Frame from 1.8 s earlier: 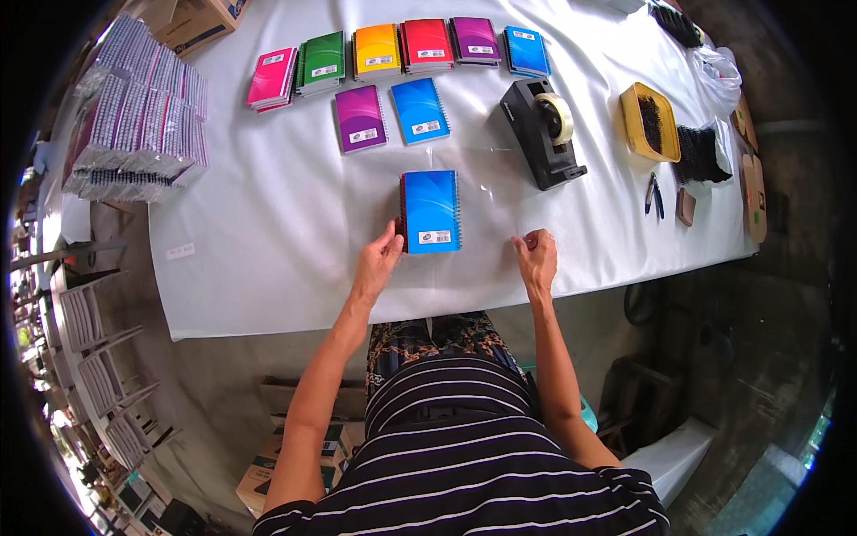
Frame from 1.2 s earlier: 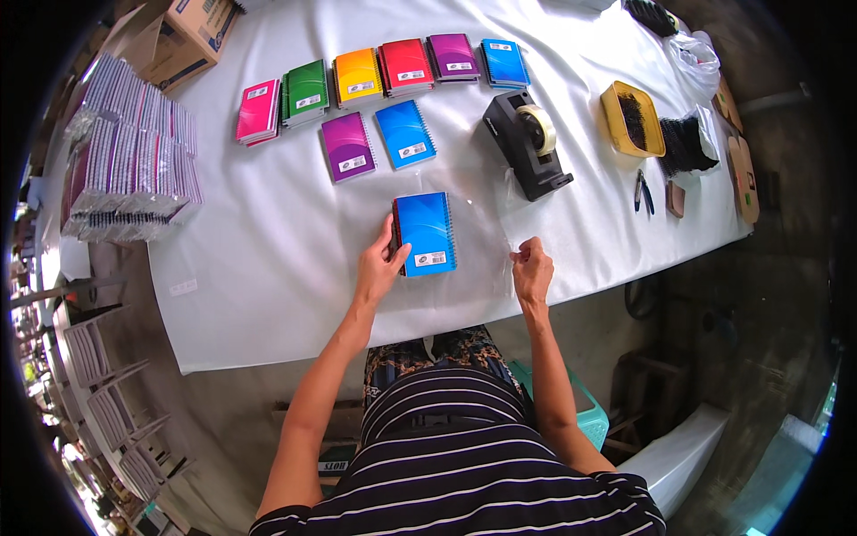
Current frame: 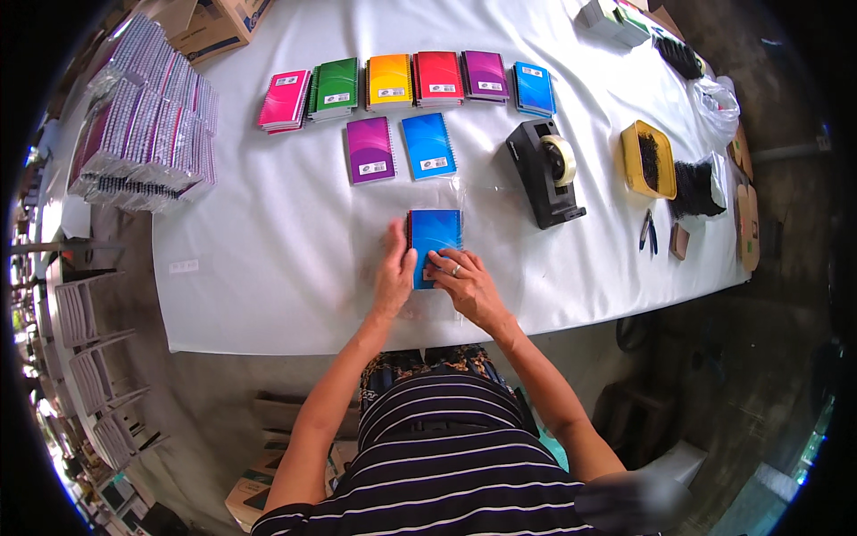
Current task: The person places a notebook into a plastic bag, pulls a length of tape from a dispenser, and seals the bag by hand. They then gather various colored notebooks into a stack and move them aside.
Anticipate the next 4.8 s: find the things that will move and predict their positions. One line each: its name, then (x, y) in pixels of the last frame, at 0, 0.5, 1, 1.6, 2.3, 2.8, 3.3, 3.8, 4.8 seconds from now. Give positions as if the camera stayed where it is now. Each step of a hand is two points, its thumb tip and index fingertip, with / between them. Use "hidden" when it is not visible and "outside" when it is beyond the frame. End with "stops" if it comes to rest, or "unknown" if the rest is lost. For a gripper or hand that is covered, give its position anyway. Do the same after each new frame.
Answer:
left hand: (416, 249)/(393, 218) (367, 268)/(345, 239) (404, 303)/(400, 273) (381, 229)/(358, 196) (361, 239)/(341, 207) (422, 237)/(446, 235) (431, 240)/(451, 239) (423, 238)/(470, 192) (423, 238)/(475, 177)
right hand: (440, 285)/(431, 273) (441, 281)/(433, 269) (417, 258)/(423, 259) (421, 263)/(433, 262) (418, 264)/(428, 265) (445, 278)/(434, 262) (451, 286)/(425, 273) (496, 253)/(489, 235) (551, 247)/(560, 245)

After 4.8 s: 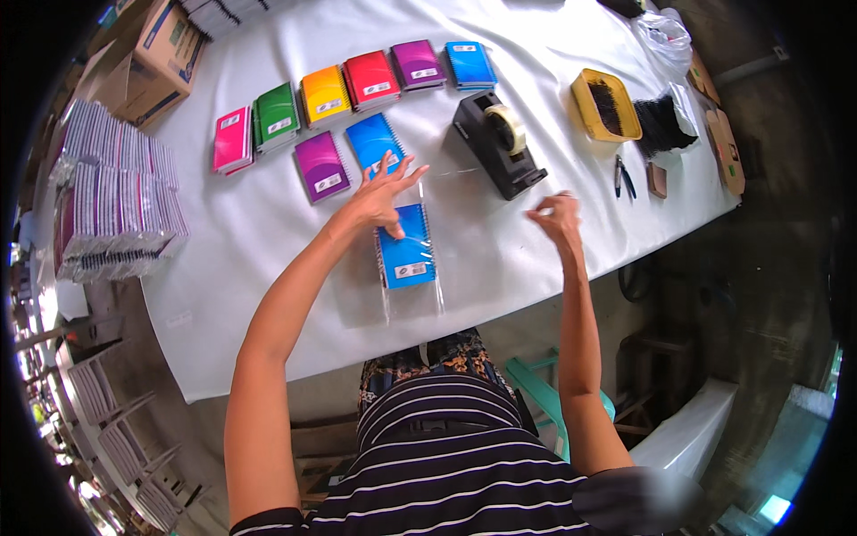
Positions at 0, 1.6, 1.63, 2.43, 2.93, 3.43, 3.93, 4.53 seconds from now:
left hand: (392, 238)/(427, 166) (400, 273)/(388, 223) (401, 273)/(398, 230) (397, 279)/(406, 251) (396, 269)/(406, 242) (391, 266)/(402, 234) (394, 266)/(398, 236) (399, 260)/(402, 238)
right hand: (522, 216)/(531, 211) (427, 276)/(439, 219) (433, 277)/(445, 220) (421, 273)/(427, 256) (423, 272)/(424, 246) (430, 267)/(420, 234) (424, 263)/(422, 238) (421, 251)/(424, 240)

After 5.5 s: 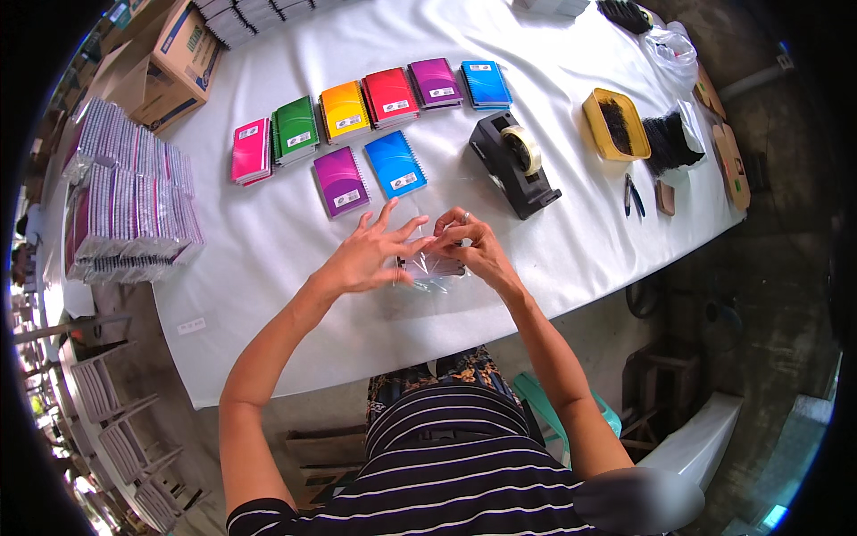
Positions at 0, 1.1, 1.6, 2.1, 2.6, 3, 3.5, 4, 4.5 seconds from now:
stack of spiral notebooks with blue top cover: (431, 255) (431, 262) (436, 263) (444, 263) (416, 256) stops
strip of clear tape: hidden (518, 233) (431, 276) (414, 293) hidden hidden hidden hidden hidden
left hand: (408, 279)/(428, 241) (404, 287)/(431, 252) (415, 286)/(434, 247) (453, 280)/(465, 215) (392, 278)/(352, 218) (377, 248)/(367, 209) (388, 293)/(385, 265) (401, 298)/(392, 266) (401, 294)/(409, 265)
right hand: (440, 253)/(427, 247) (523, 235)/(520, 244) (434, 285)/(432, 295) (403, 303)/(393, 301) (428, 285)/(430, 230) (463, 257)/(465, 268) (428, 256)/(424, 231) (403, 302)/(415, 285) (446, 291)/(440, 257)

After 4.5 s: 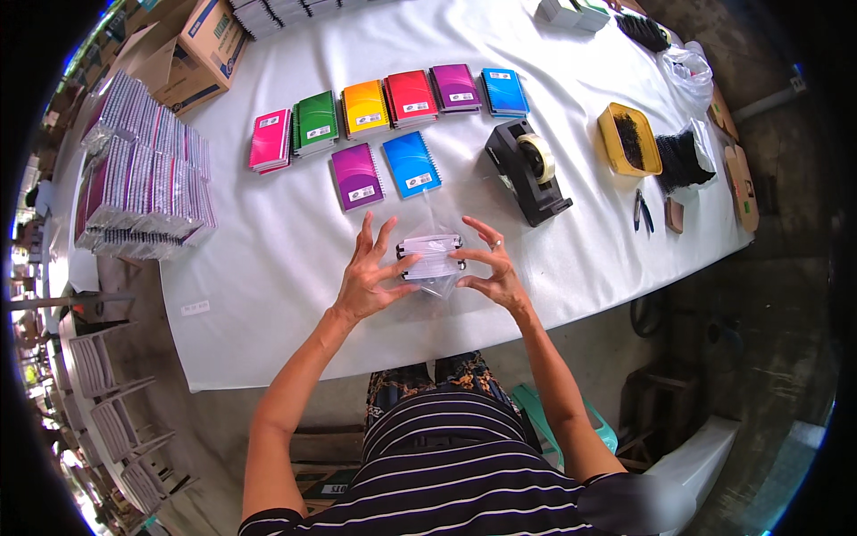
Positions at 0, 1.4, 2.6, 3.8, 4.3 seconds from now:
stack of spiral notebooks with blue top cover: (431, 256) (432, 257) (449, 255) (453, 258) (464, 292)
clear plastic wrap: (433, 265) (432, 254) (449, 256) (453, 259) (464, 292)
strip of clear tape: hidden hidden (560, 201) (454, 279) hidden
left hand: (411, 290)/(422, 261) (420, 259)/(434, 242) (425, 285)/(450, 252) (457, 266)/(453, 225) (445, 302)/(460, 280)
right hand: (455, 290)/(453, 256) (447, 256)/(442, 245) (573, 214)/(566, 217) (456, 283)/(451, 296) (490, 278)/(473, 282)

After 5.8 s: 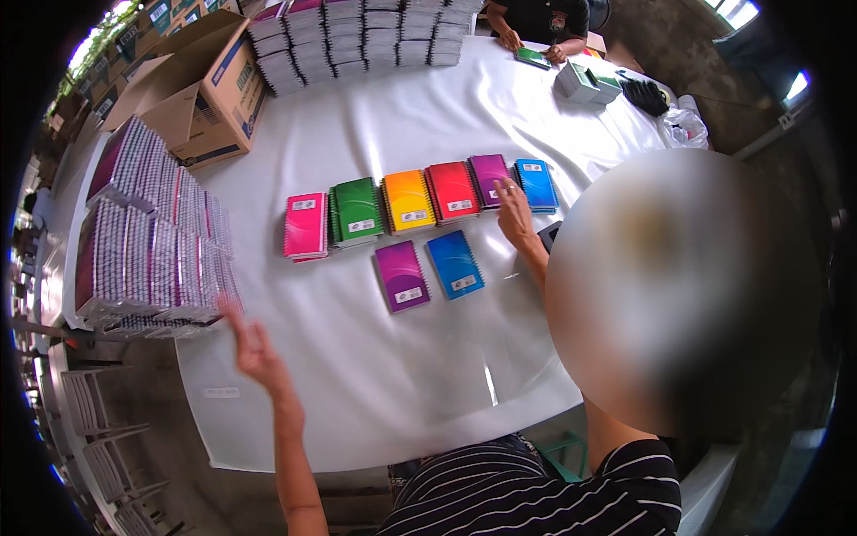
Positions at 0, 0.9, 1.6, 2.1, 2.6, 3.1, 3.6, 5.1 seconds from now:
purple spiral notebook: (490, 180) (400, 280) (336, 281) hidden hidden hidden hidden hidden
red spiral notebook: (451, 190) (450, 182) (368, 287) hidden hidden hidden hidden hidden
yellow spiral notebook: (407, 200) (407, 200) (403, 200) (333, 295) (347, 319) (336, 320) hidden hidden
green spiral notebook: (356, 209) (356, 209) (356, 209) (353, 210) (317, 309) (310, 323) (293, 314) hidden
pink spiral notebook: (305, 224) (305, 224) (305, 224) (305, 224) (305, 224) (286, 280) (325, 318) (350, 342)
pink spiral notebook: hidden hidden hidden hidden hidden (289, 226) (289, 226) (332, 298)
left hand: (256, 320)/(229, 301) (369, 273)/(389, 270) (356, 286)/(367, 276) (325, 295)/(333, 287) (299, 311)/(330, 291) (288, 306)/(312, 296) (280, 312)/(323, 293) (315, 312)/(330, 295)
right hand: (502, 200)/(496, 190) (461, 189)/(467, 178) (427, 228)/(411, 208) (375, 240)/(357, 225) (314, 265)/(293, 268) (323, 271)/(302, 275) (330, 289)/(325, 303) (366, 241)/(347, 225)

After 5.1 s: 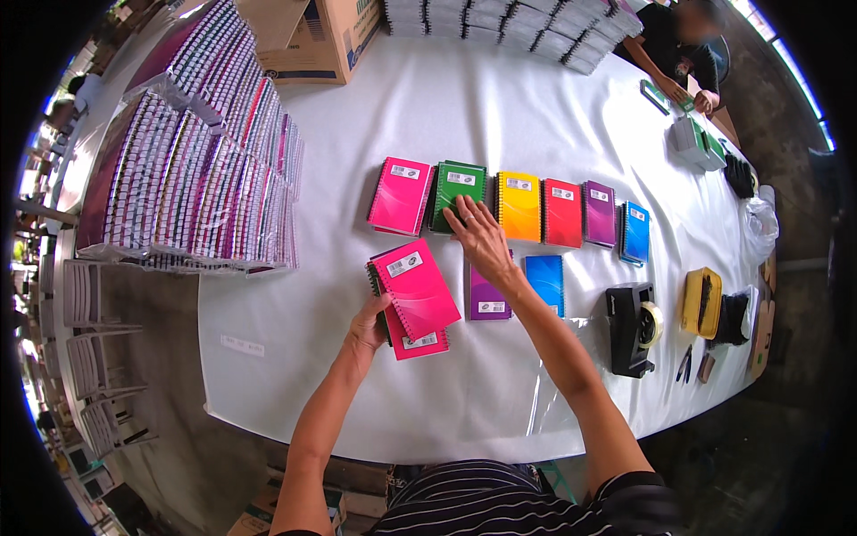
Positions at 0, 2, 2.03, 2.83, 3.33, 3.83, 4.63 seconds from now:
pink spiral notebook: (419, 338) (532, 351) (537, 355) hidden hidden hidden hidden
pink spiral notebook: (416, 287) (568, 324) (574, 329) hidden hidden hidden hidden
green spiral notebook: (459, 196) (577, 280) (583, 283) hidden hidden hidden hidden
yellow spiral notebook: (518, 206) (531, 343) (537, 347) hidden hidden hidden hidden
red spiral notebook: (562, 212) (529, 297) (536, 301) hidden hidden hidden hidden
stack of assorted colored notebooks: hidden hidden hidden (528, 347) (523, 380) (531, 382) (536, 378)
left hand: (389, 295)/(405, 275) (496, 290)/(516, 278) (499, 294)/(517, 282) (519, 358)/(523, 306) (517, 405)/(509, 343) (524, 406)/(515, 354) (520, 400)/(515, 357)
right hand: (462, 229)/(449, 206) (556, 239)/(543, 220) (578, 225)/(577, 211) (543, 351)/(549, 315) (514, 408)/(539, 356) (521, 407)/(548, 361) (527, 404)/(556, 361)

